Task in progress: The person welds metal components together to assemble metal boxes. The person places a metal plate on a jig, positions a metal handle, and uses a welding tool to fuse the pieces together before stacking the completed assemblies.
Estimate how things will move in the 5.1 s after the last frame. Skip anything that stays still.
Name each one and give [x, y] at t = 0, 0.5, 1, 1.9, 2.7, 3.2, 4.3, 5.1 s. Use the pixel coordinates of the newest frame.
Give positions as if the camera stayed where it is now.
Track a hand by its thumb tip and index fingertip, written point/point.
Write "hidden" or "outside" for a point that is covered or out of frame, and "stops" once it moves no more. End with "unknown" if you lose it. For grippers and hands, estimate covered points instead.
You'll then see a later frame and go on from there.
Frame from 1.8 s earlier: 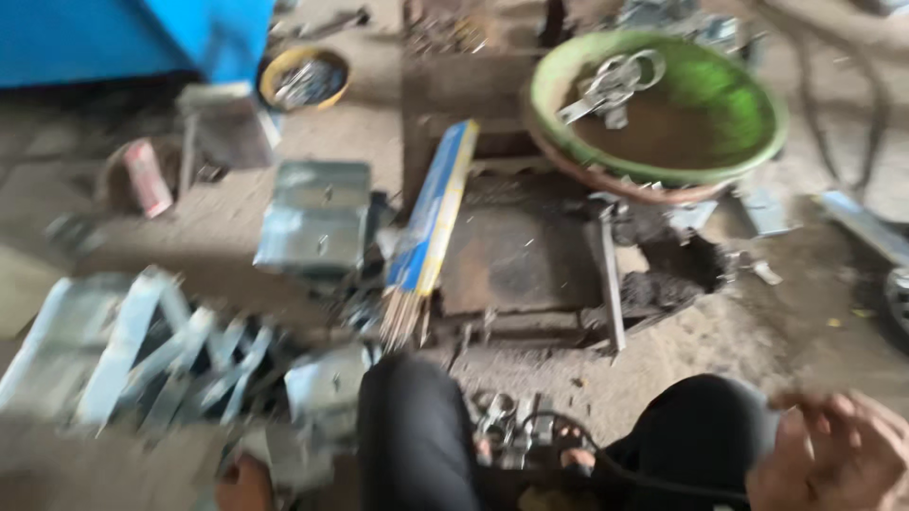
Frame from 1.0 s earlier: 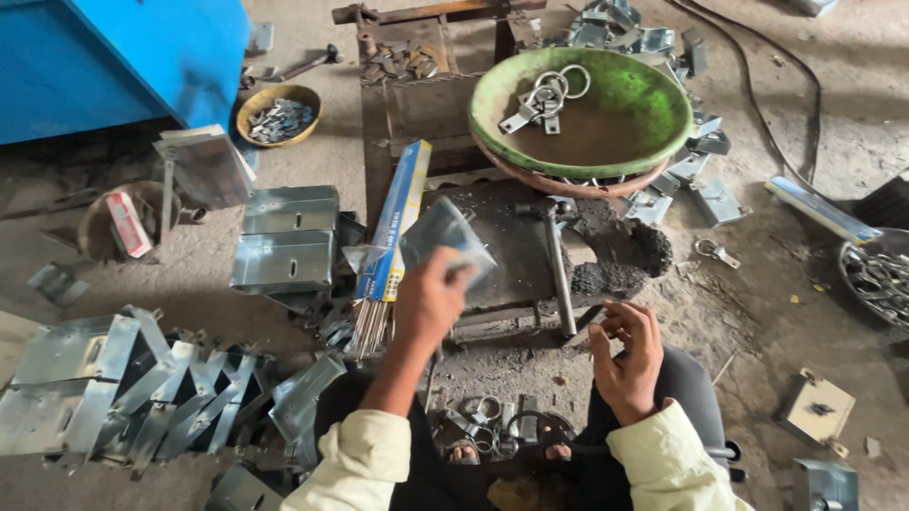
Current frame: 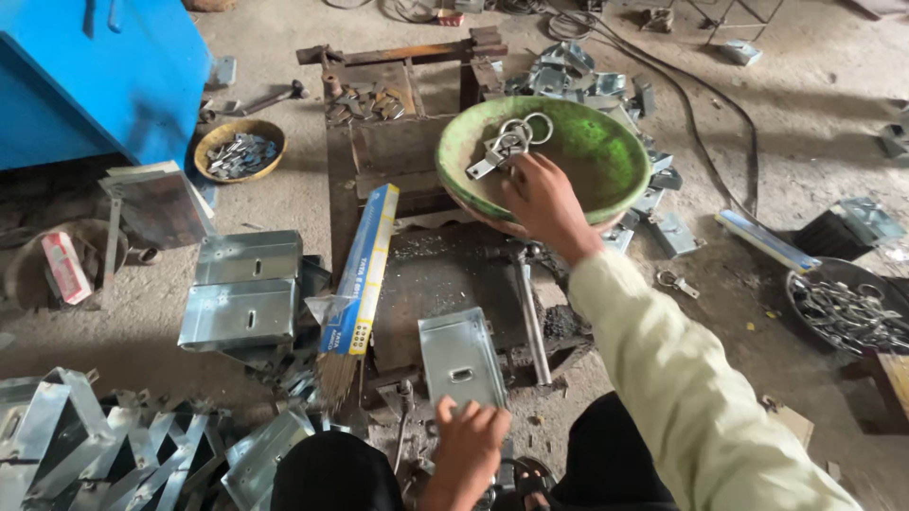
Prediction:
shallow galvanized metal box: [460, 361] [452, 340] [454, 359] stops
metal ring handle with latch: [508, 153] [500, 147] [523, 250] [389, 410] [386, 387] [447, 427] [388, 391] [383, 389]
left hand: [492, 417]/[500, 411] [503, 401]/[490, 390] [443, 389]/[448, 369] [395, 420]/[384, 384] [403, 398]/[369, 362] [455, 443]/[442, 404] [409, 401]/[376, 372] [405, 397]/[368, 368]
right hand: [509, 185]/[506, 164] [488, 175]/[490, 166] [582, 246]/[567, 234] [788, 441]/[847, 438] [775, 444]/[885, 444] [466, 451]/[470, 415] [472, 454]/[474, 428] [636, 493]/[650, 475]

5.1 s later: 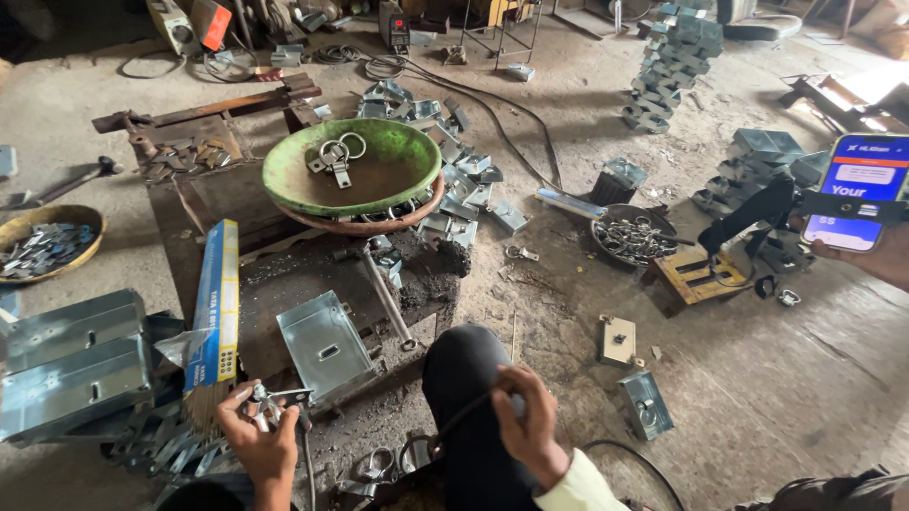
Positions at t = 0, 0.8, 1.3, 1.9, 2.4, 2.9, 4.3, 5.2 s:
metal ring handle with latch: [270, 406] [266, 403] [265, 404] [263, 405] [258, 416] [254, 422] [351, 361] [351, 362]
left hand: [297, 408]/[250, 392] [295, 407]/[251, 393] [294, 408]/[250, 395] [292, 409]/[246, 396] [283, 418]/[244, 409] [278, 423]/[237, 417] [358, 377]/[354, 369] [382, 398]/[370, 381]
right hand: [495, 391]/[500, 372] [494, 426]/[493, 404] [495, 424]/[494, 402] [494, 424]/[494, 402] [492, 426]/[489, 404] [489, 425]/[487, 404] [359, 364]/[356, 348] [414, 330]/[411, 332]

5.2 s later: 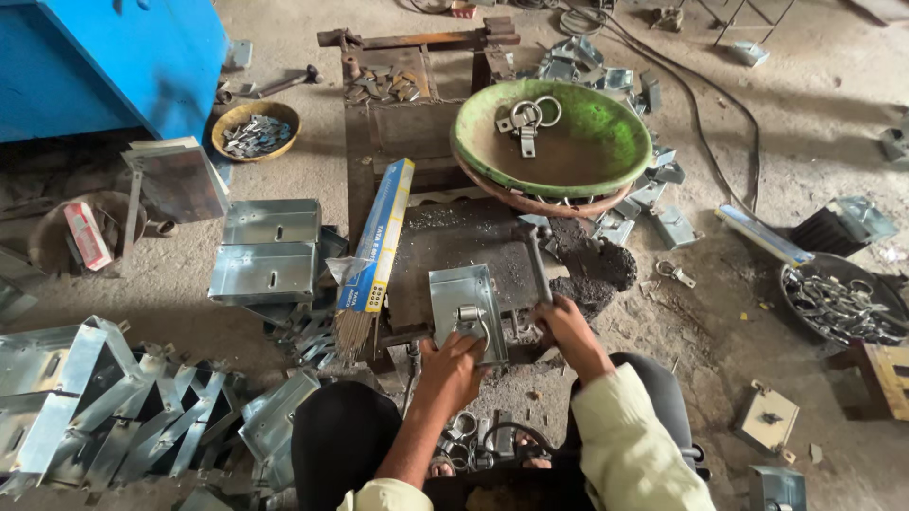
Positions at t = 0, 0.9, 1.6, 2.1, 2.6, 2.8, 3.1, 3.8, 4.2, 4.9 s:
shallow galvanized metal box: [466, 309] [455, 312] [452, 267] [445, 273] [457, 279] [435, 238] [446, 257] [443, 265] stops
metal ring handle with latch: [472, 324] [458, 326] [459, 280] [453, 289] [464, 298] [455, 276] [444, 250] hidden hidden hidden
steel hammer: [538, 267] [466, 306] [532, 309] [472, 294] [525, 295] [523, 270] stops
red and black welding electrode holder: hidden hidden hidden hidden hidden hidden hidden [812, 372] [673, 332] [662, 332]
left hand: [491, 369]/[484, 348] [487, 377]/[479, 358] [452, 210]/[441, 231] [449, 221]/[440, 243] [450, 228]/[442, 252] [395, 258]/[415, 249] [440, 299]/[437, 316] [434, 249]/[436, 245] stops
right hand: [537, 313]/[533, 314] [504, 345]/[507, 320] [544, 363]/[568, 314] [492, 327]/[495, 284] [527, 288]/[528, 267] [667, 339]/[661, 322] [740, 432]/[733, 446] [860, 378]/[814, 353] [634, 360]/[703, 333] [621, 364]/[670, 326]

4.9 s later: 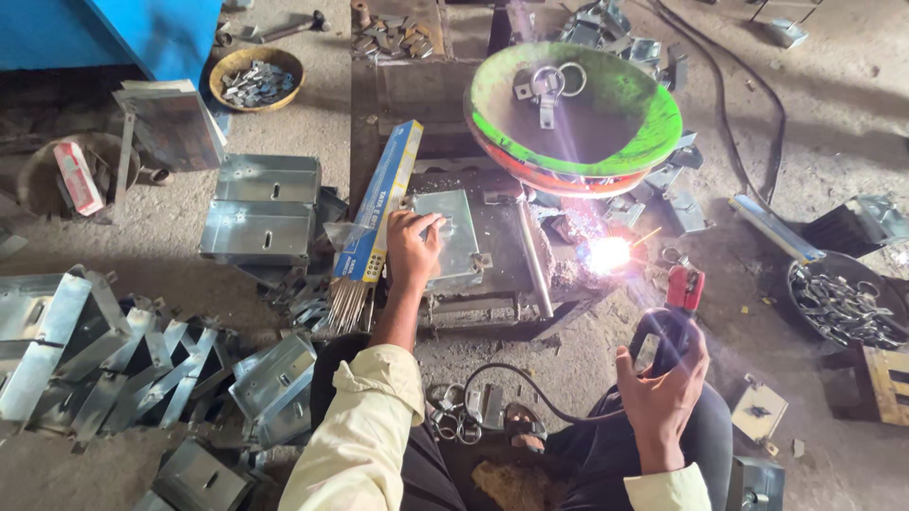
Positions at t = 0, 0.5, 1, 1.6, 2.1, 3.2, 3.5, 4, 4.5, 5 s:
red and black welding electrode holder: [670, 324] [594, 339] [563, 333] [556, 329] [559, 325] [557, 324] [557, 322] [650, 336] [704, 448] hidden
left hand: [439, 221]/[437, 213] [437, 223]/[439, 217] [432, 221]/[437, 212] [429, 222]/[434, 208] [430, 220]/[436, 209] [431, 223]/[436, 213] [431, 231]/[436, 211] [431, 222]/[435, 213] [488, 273]/[416, 260] [488, 271]/[410, 255]
right hand: [624, 351]/[681, 319] [551, 364]/[609, 323] [521, 357]/[584, 312] [520, 354]/[575, 310] [521, 352]/[574, 311] [518, 348]/[574, 304] [520, 350]/[571, 307] [617, 353]/[643, 331] [719, 433]/[689, 420] [728, 425]/[728, 424]

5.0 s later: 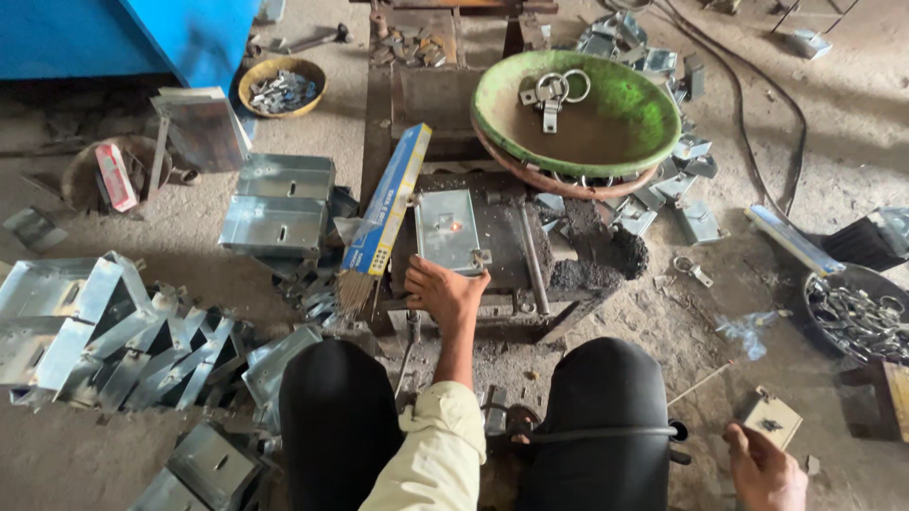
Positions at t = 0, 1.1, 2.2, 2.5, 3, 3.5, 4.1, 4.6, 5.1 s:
shallow galvanized metal box: [447, 231] [469, 284] [464, 294] [477, 306] [486, 310] [499, 316] [487, 314] [498, 322] [487, 306]
metal ring handle with latch: hidden [471, 289] [463, 315] [484, 294] [491, 304] [501, 304] [489, 304] [504, 305] [479, 320]
left hand: [484, 276]/[410, 261] [406, 304]/[454, 290] [412, 341]/[469, 324] [414, 333]/[487, 336] [431, 341]/[488, 340] [437, 338]/[500, 345] [432, 335]/[492, 340] [440, 348]/[501, 358] [431, 341]/[505, 349]
right hand: [731, 428]/[733, 428] [517, 362]/[535, 325] [448, 372]/[454, 336] [495, 276]/[506, 241] [500, 298]/[482, 272] [515, 293]/[483, 276] [498, 288]/[472, 258] [515, 285]/[515, 206] [631, 410]/[667, 394]

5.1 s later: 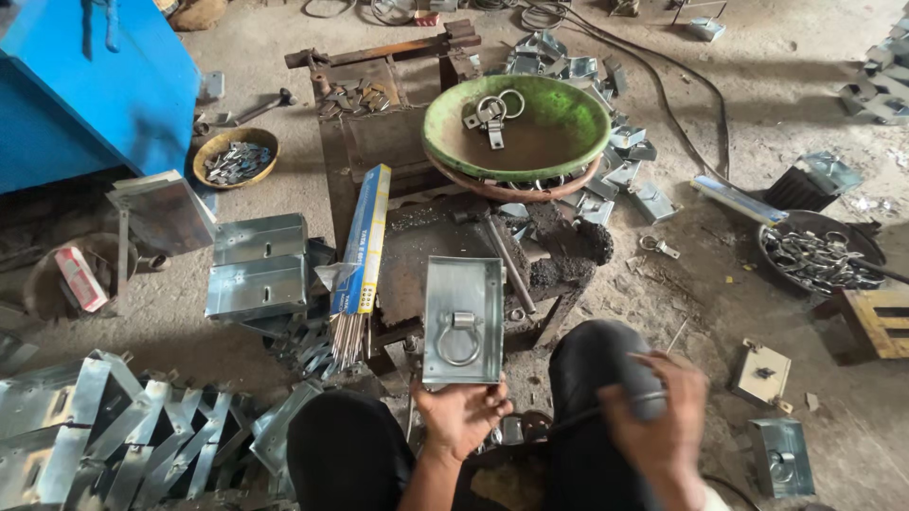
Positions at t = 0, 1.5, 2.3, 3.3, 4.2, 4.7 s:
shallow galvanized metal box: [463, 321] [429, 266] stops
red and black welding electrode holder: hidden [504, 310] [541, 316] [540, 299] [556, 304] [423, 373]
left hand: [417, 367]/[488, 360] [369, 353]/[347, 330] [366, 344]/[351, 326] [368, 340]/[357, 323] [371, 344]/[361, 329] [347, 342]/[332, 331]
right hand: [612, 391]/[639, 368] [487, 343]/[519, 295] [511, 350]/[558, 306] [518, 334]/[556, 290] [538, 328]/[568, 298] [431, 428]/[431, 356]

